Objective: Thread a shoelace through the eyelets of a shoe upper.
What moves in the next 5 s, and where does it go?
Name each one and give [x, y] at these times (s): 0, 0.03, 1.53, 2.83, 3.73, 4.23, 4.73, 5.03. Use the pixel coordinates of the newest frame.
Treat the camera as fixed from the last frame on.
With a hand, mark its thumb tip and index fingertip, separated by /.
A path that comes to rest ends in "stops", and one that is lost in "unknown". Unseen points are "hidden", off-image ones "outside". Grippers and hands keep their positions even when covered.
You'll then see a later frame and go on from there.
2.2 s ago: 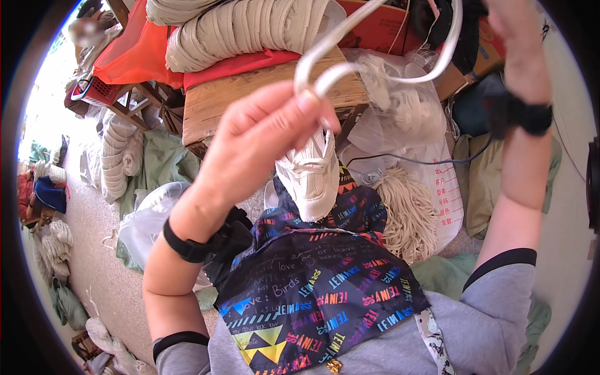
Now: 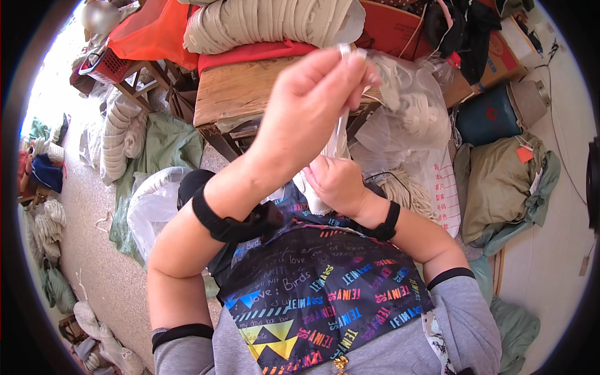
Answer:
white shoelace: [343, 108] [344, 110] [321, 155] [316, 165] [319, 162] [322, 155] [336, 59] [329, 92]
white shoe upper: [322, 173] [321, 173] [316, 171] [314, 169] [318, 166] [333, 158] stops
left hand: [358, 58]/[376, 79] [363, 47]/[382, 69] [89, 174]/[88, 171] [291, 162]/[290, 170] [303, 164]/[297, 159] [313, 80]/[317, 87] [324, 56]/[337, 84] [316, 72]/[328, 92]
right hand: [308, 168]/[313, 161] [307, 168]/[312, 161] [517, 136]/[515, 131] [340, 154]/[347, 155] [335, 157]/[342, 153] [328, 113]/[326, 130] outside [344, 161]/[342, 147]

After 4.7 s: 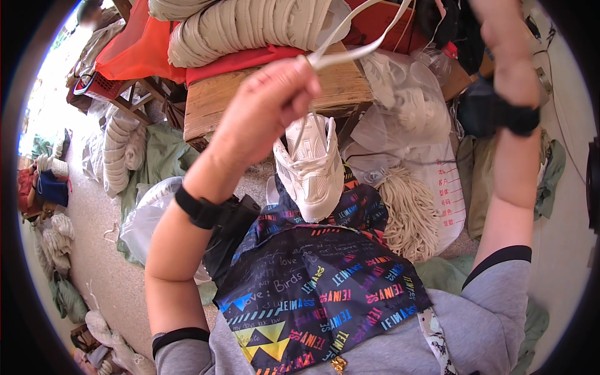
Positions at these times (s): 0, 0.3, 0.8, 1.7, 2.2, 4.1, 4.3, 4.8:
white shoelace: [314, 64] [311, 99] [309, 95] [311, 102] [298, 146] [301, 157] [308, 159] [309, 161]
left hand: [299, 63]/[316, 90] [296, 79]/[310, 99] [292, 85]/[311, 101] [293, 64]/[319, 72] [166, 126]/[174, 124] [181, 147]/[188, 147] [259, 150]/[267, 151] [284, 160]/[289, 172]
right hand: outside [336, 166]/[334, 152] [294, 171]/[303, 158] [294, 166]/[298, 161] [396, 74]/[388, 82] [430, 114]/[421, 109] [344, 147]/[342, 156] [334, 153]/[341, 153]

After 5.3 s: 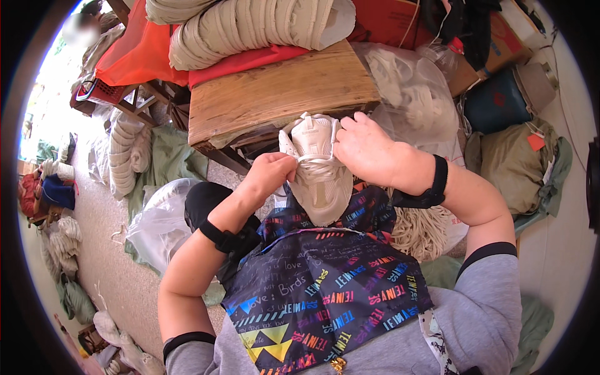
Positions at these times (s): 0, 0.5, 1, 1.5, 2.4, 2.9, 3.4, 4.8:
white shoelace: [315, 161] [316, 161] [316, 160] [300, 164] [299, 165] [301, 165] [301, 166] [321, 158]
left hand: [293, 163]/[292, 177] [287, 160]/[288, 148] [299, 156]/[296, 154] [258, 120]/[270, 123] [261, 145]/[271, 145] [259, 145]/[270, 144] [275, 149]/[282, 148] [310, 156]/[307, 153]
right hand: [350, 156]/[349, 150] [342, 156]/[341, 144] [325, 148]/[331, 145] [325, 143]/[322, 135] [324, 150]/[324, 145] [334, 144]/[333, 132] [320, 154]/[318, 139] [331, 146]/[334, 141]

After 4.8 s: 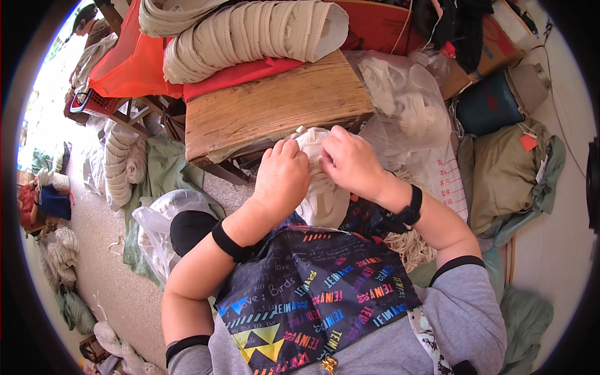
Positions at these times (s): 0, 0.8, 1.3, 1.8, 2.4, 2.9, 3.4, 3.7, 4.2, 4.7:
left hand: [304, 169]/[301, 166] [303, 168]/[299, 164] [307, 168]/[306, 163] [306, 165]/[306, 158] [281, 162]/[283, 156] [259, 185]/[258, 177] [272, 178]/[269, 177] [291, 174]/[286, 174] [288, 175]/[284, 169] [290, 166]/[289, 159]
right hand: [324, 158]/[327, 153] [326, 164]/[329, 157] [324, 171]/[326, 165] [330, 165]/[332, 159] [333, 165]/[333, 157] [384, 130]/[383, 123] [333, 160]/[338, 154] [371, 140]/[376, 138] [389, 124]/[392, 120] [323, 177]/[328, 170]

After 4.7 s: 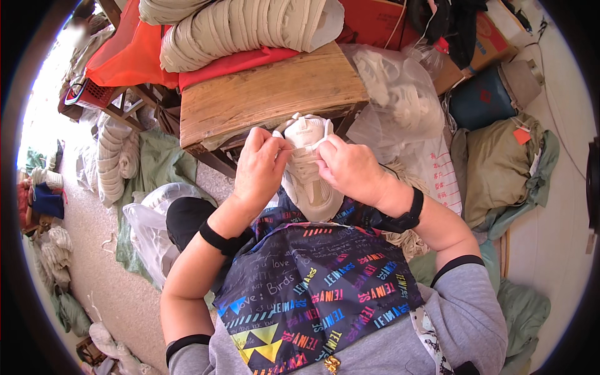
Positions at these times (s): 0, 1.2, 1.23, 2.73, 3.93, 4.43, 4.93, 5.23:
left hand: [287, 152]/[286, 146] [250, 153]/[248, 146] [266, 156]/[264, 152] [301, 151]/[290, 158] [264, 164]/[268, 158] [190, 153]/[195, 148] [136, 191]/[135, 184] [238, 160]/[242, 145]
right hand: [321, 165]/[325, 157] [323, 142]/[320, 134] [322, 143]/[320, 135] [330, 155]/[334, 154] [339, 148]/[338, 146] [391, 120]/[384, 116] [441, 138]/[439, 132] [351, 136]/[345, 134]

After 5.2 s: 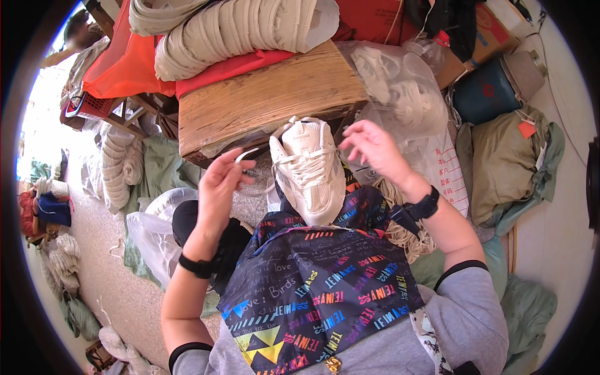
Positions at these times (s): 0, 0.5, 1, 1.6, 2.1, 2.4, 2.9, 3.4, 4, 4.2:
white shoelace: [305, 161] [307, 160] [307, 163] [309, 163] [298, 155] [282, 145] [299, 150] [305, 153] [306, 159] [307, 160]
left hand: [238, 165]/[241, 150] [275, 161]/[277, 166] [284, 162]/[284, 170] [287, 167]/[283, 162] [284, 107]/[292, 115] [240, 64]/[267, 65] [182, 121]/[186, 121] [187, 141]/[196, 138] [276, 161]/[280, 168] [276, 163]/[275, 172]
right hand: [351, 137]/[346, 135] [333, 149]/[337, 148] [334, 151]/[333, 147] [328, 153]/[330, 146] [298, 109]/[293, 117] [259, 52]/[257, 104] [418, 24]/[407, 17] [375, 109]/[371, 104] [332, 145]/[335, 147] [329, 142]/[333, 141]

